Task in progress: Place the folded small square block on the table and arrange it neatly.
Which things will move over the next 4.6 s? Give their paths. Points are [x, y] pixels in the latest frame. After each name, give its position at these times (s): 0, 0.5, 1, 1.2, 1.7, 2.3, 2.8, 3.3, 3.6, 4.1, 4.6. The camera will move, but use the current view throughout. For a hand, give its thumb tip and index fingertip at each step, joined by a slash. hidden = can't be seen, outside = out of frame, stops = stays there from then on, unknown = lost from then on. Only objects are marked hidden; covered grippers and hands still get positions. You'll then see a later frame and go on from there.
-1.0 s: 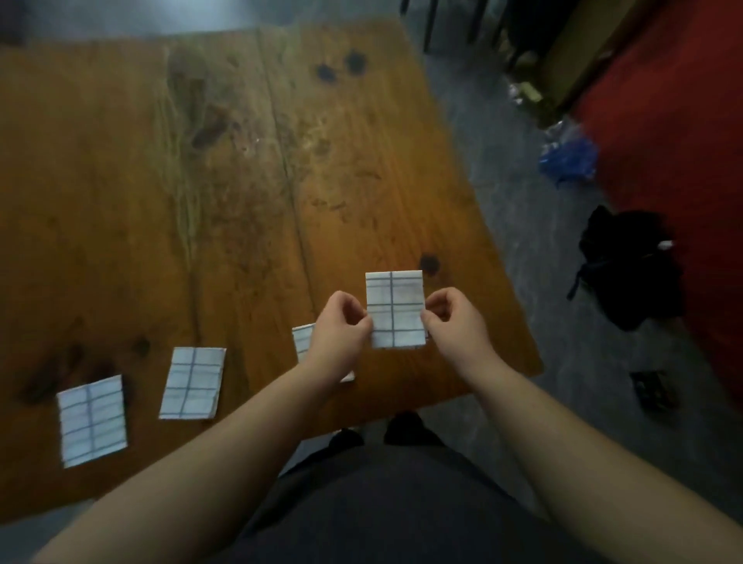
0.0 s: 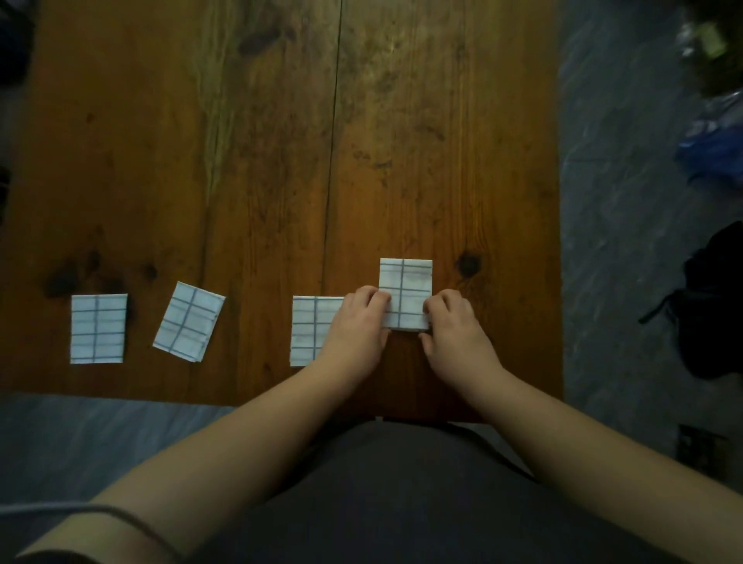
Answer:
folded white checked cloth: [317, 330] [317, 330] [319, 331] [319, 331] [308, 301] [309, 289] stops
folded white checked cloth: [189, 322] [189, 322] [189, 322] [189, 322] [189, 322] [189, 322] [189, 322] [189, 322] [187, 322] [195, 303] [208, 284]
left hand: [389, 324]/[390, 293] [386, 328]/[388, 290] [294, 358]/[297, 323] [288, 369]/[293, 329] [283, 330]/[289, 296] [281, 315]/[290, 289] [279, 319]/[285, 286] [181, 329]/[187, 305] [153, 345]/[167, 307] [165, 324]/[180, 296] [182, 309]/[193, 282]
right hand: [422, 332]/[423, 305] [420, 328]/[422, 304] [332, 368]/[335, 338] [324, 369]/[326, 340] [312, 333]/[315, 311] [319, 319]/[319, 297] [317, 322]/[319, 296] [226, 340]/[226, 306] [178, 360]/[188, 324] [191, 333]/[198, 307] [213, 315]/[216, 287]

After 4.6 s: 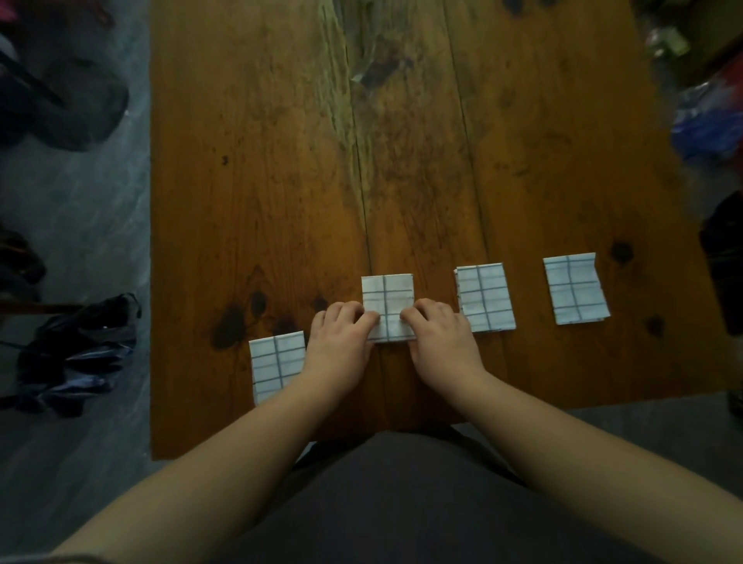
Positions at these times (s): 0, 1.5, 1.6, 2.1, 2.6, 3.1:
folded white checked cloth: [279, 366] [283, 369] [283, 368] [296, 332] [302, 319] [298, 317]
left hand: [373, 335]/[376, 306] [266, 409]/[258, 370] [265, 410]/[258, 370] [274, 365]/[272, 331] [279, 349]/[279, 316] [276, 348]/[276, 315]
right hand: [408, 336]/[402, 308] [296, 403]/[285, 372] [296, 405]/[285, 373] [306, 362]/[304, 334] [312, 349]/[309, 322] [310, 347]/[306, 319]

